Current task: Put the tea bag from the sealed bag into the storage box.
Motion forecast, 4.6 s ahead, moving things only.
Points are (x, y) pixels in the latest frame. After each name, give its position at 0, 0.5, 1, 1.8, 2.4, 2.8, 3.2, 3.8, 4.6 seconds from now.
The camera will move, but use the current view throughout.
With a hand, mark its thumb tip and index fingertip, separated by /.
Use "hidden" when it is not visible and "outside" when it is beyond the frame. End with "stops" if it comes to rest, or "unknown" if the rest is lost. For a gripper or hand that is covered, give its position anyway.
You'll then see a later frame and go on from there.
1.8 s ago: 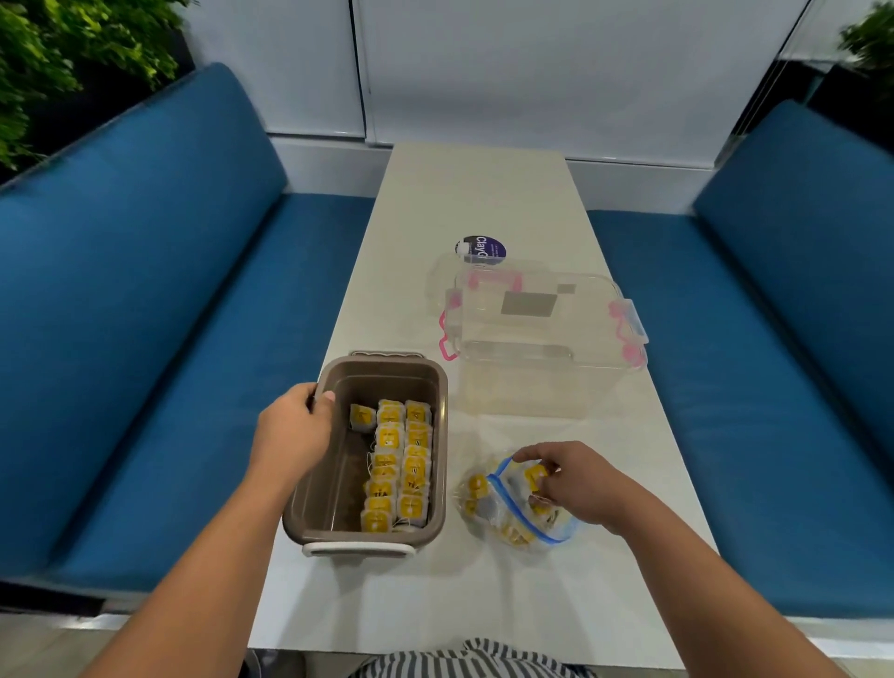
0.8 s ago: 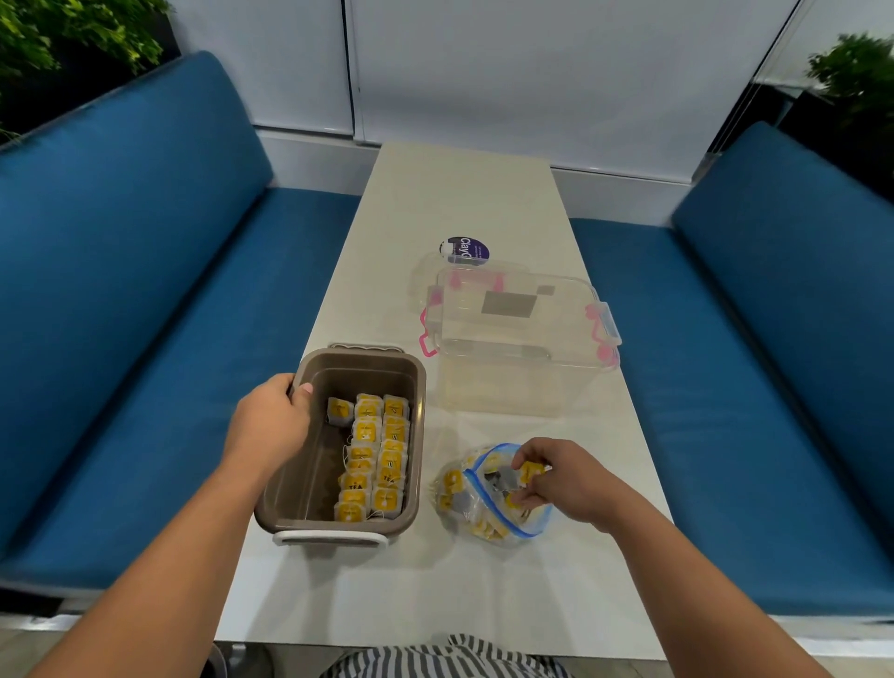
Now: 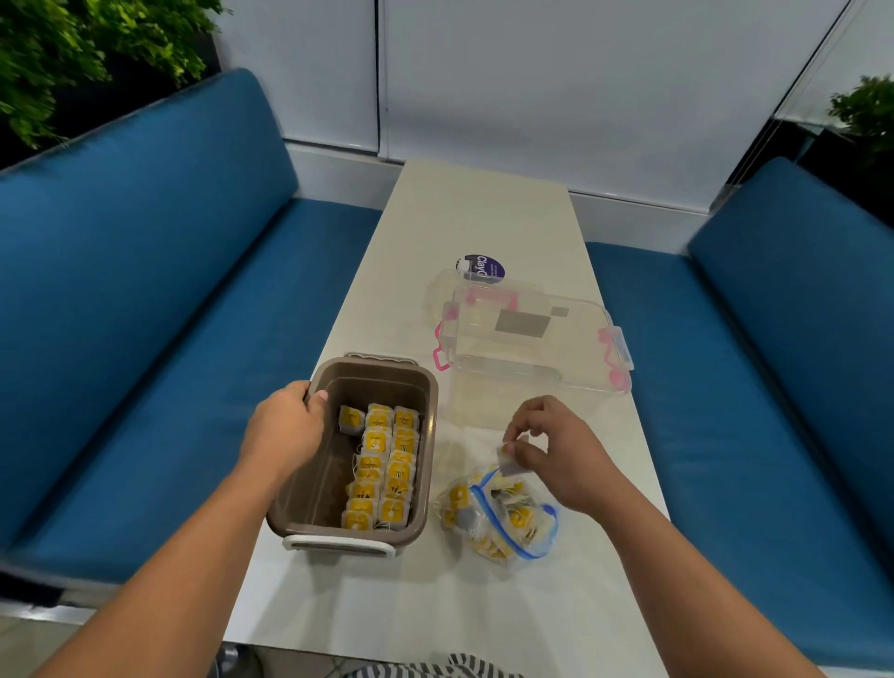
clear zip bag with blue seal: (500, 516) (500, 516) (500, 516) (500, 516) (500, 516) (532, 519) (527, 524) (515, 510) (476, 480)
yellow-tagged tea bag: (511, 459) (354, 409) (345, 428) (345, 420) (348, 422) (351, 423) (351, 423) (351, 423) hidden
yellow-tagged tea bag: hidden hidden hidden hidden hidden hidden hidden (528, 473) (347, 448)
left hand: (318, 386)/(316, 402) (318, 384)/(318, 397) (306, 385)/(310, 409) (316, 384)/(320, 410) (405, 348)/(402, 329) (521, 491)/(536, 494) (506, 488)/(509, 487) (524, 462)/(517, 472) (357, 437)/(350, 429)
right hand: (510, 447)/(508, 447) (365, 401)/(357, 391) (349, 419)/(340, 424) (357, 412)/(349, 408) (496, 391)/(496, 385) (535, 504)/(564, 499) (547, 536)/(538, 524) (538, 482)/(520, 484) (512, 465)/(500, 466)

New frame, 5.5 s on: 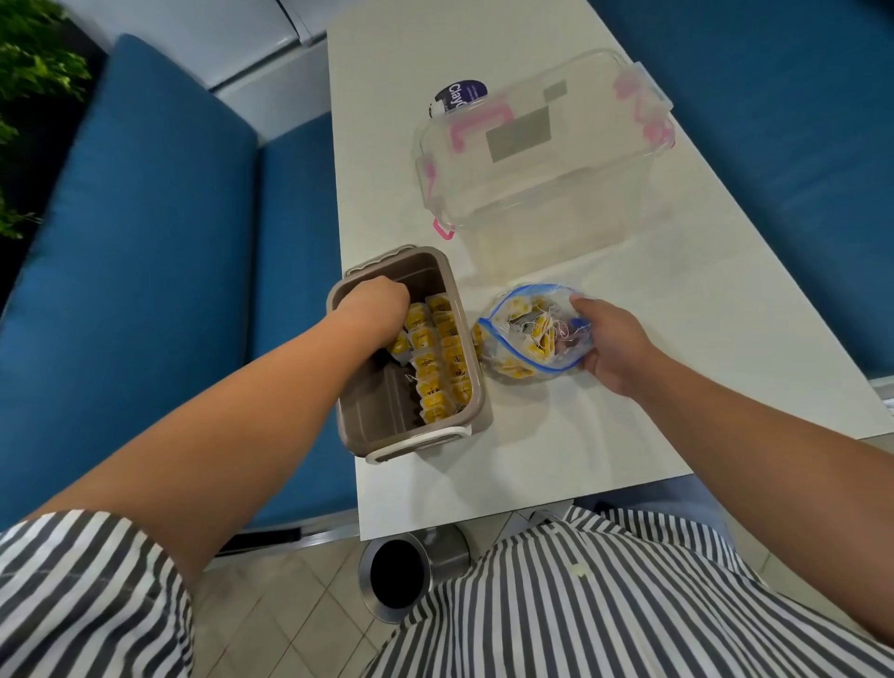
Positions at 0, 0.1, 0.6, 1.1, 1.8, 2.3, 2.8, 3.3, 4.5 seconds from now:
clear zip bag with blue seal: (532, 333) (533, 332) (532, 335) (537, 348) (537, 352) (535, 349) (531, 343) (532, 335) (540, 330)
yellow-tagged tea bag: hidden hidden hidden hidden hidden hidden (548, 314) (493, 252) (401, 354)
left hand: (379, 325)/(389, 317) (377, 328)/(386, 319) (396, 313)/(391, 317) (537, 314)/(548, 322) (546, 344)/(542, 344) (542, 339)/(550, 335) (549, 306)/(552, 296) (487, 250)/(479, 241) (398, 327)/(399, 334)

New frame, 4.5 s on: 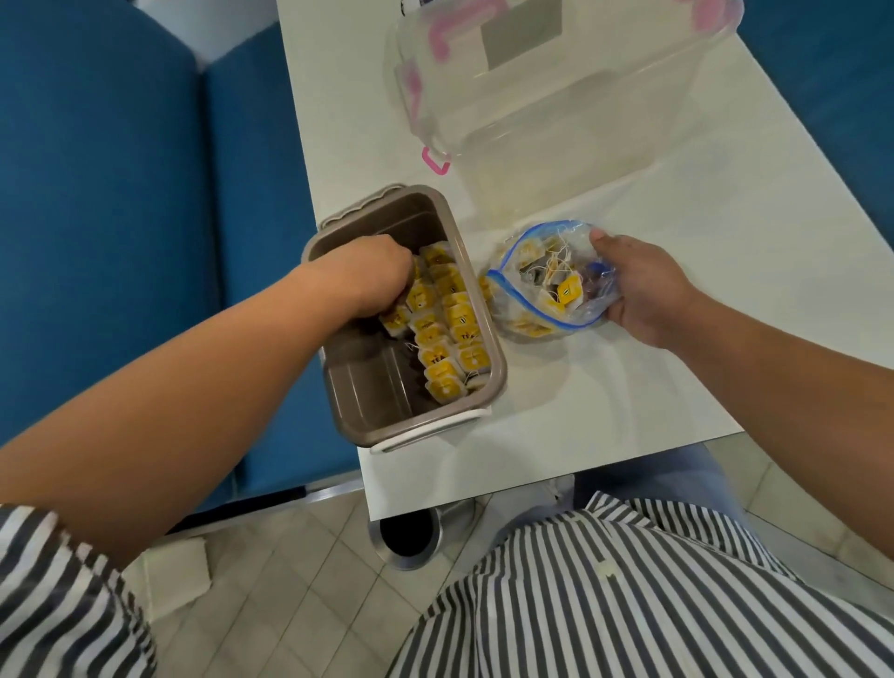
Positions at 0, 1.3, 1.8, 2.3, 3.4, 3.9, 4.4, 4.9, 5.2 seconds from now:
clear zip bag with blue seal: (552, 280) (548, 305) (554, 308) (547, 305) (549, 282) (549, 284) (550, 284) (548, 284) (543, 285)
yellow-tagged tea bag: hidden hidden hidden (590, 275) (367, 353) (387, 329) stops
left hand: (389, 288)/(390, 295) (567, 268)/(583, 268) (564, 278)/(565, 289) (579, 263)/(583, 263) (374, 343)/(369, 336) (379, 309)/(376, 313) (386, 302)/(378, 304) (396, 295)/(382, 287) (507, 239)/(505, 227)

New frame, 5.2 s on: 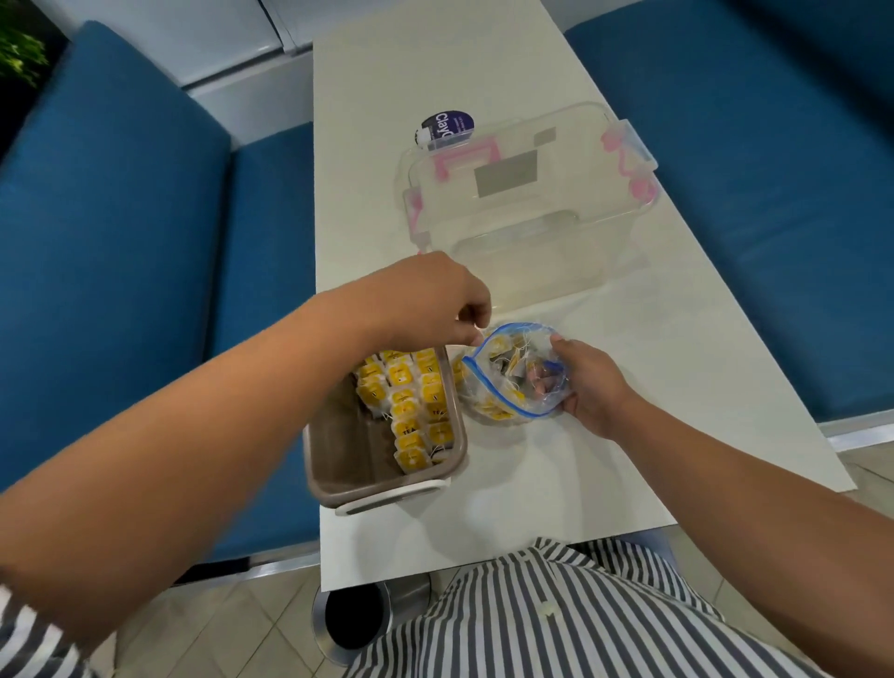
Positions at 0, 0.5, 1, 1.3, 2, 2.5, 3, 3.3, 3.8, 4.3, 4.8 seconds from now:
clear zip bag with blue seal: (511, 373) (514, 384) (515, 383) (512, 381) (514, 373) (513, 372) (513, 372) (514, 372) (516, 372) (513, 373) (526, 388)
yellow-tagged tea bag: hidden hidden (522, 370) (538, 352) (409, 335) (366, 428) (370, 408) (374, 417) (375, 405) stops
left hand: (481, 335)/(480, 324) (509, 340)/(518, 353) (515, 355)/(521, 358) (533, 343)/(530, 344) (404, 325)/(405, 324) (361, 406)/(354, 405) (372, 390)/(369, 385) (374, 398)/(370, 393) (370, 374)/(370, 375) (418, 340)/(406, 335) (519, 354)/(513, 356)

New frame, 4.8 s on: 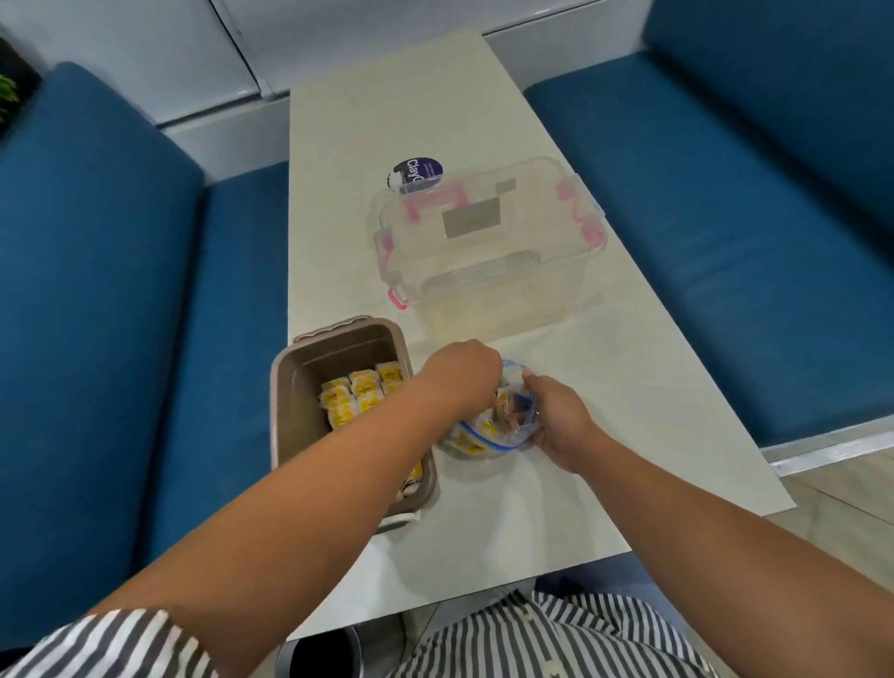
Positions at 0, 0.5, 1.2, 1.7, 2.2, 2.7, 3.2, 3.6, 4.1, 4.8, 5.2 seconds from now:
clear zip bag with blue seal: (493, 418) (489, 418) (494, 404) (495, 402) (495, 403) (493, 404) (499, 418) (502, 416) (498, 415) (513, 411) (513, 414)
yellow-tagged tea bag: hidden (504, 396) (346, 416) (343, 463) stops
left hand: (485, 386)/(479, 387) (487, 389)/(505, 380) (343, 401)/(342, 398) (336, 442)/(333, 440) (328, 437)/(331, 429) (383, 376)/(380, 366) (478, 387)/(476, 393) (486, 409)/(482, 404) (494, 418)/(481, 413) (516, 405)/(514, 392) (528, 408)/(520, 405)

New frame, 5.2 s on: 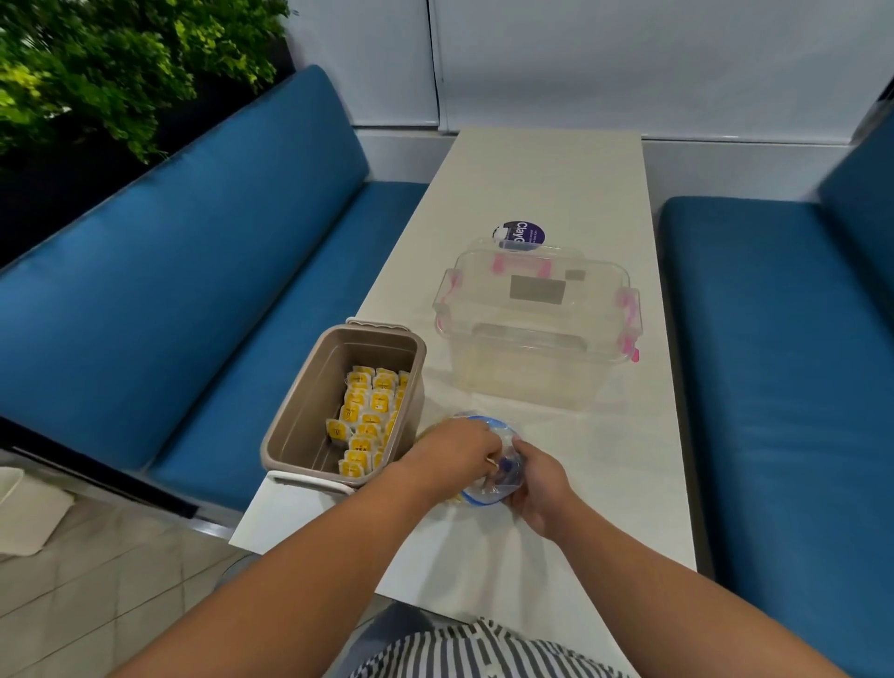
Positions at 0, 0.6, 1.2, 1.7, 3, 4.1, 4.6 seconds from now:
clear zip bag with blue seal: (489, 468) (468, 473) (470, 477) (471, 458) (469, 463) (505, 481) (493, 477)
yellow-tagged tea bag: (492, 466) (483, 433) (484, 424) (378, 365) (329, 435) stops
left hand: (494, 465)/(492, 461) (475, 432)/(492, 418) (491, 420)/(486, 420) (382, 356)/(386, 359) (337, 422)/(343, 408) (486, 461)/(479, 458) (480, 444)/(474, 448)
right hand: (511, 445)/(489, 448) (513, 443)/(495, 453) (509, 455)/(495, 456) (512, 441)/(498, 449) (511, 448)/(494, 464) (515, 481)/(506, 467) (522, 446)/(509, 465)

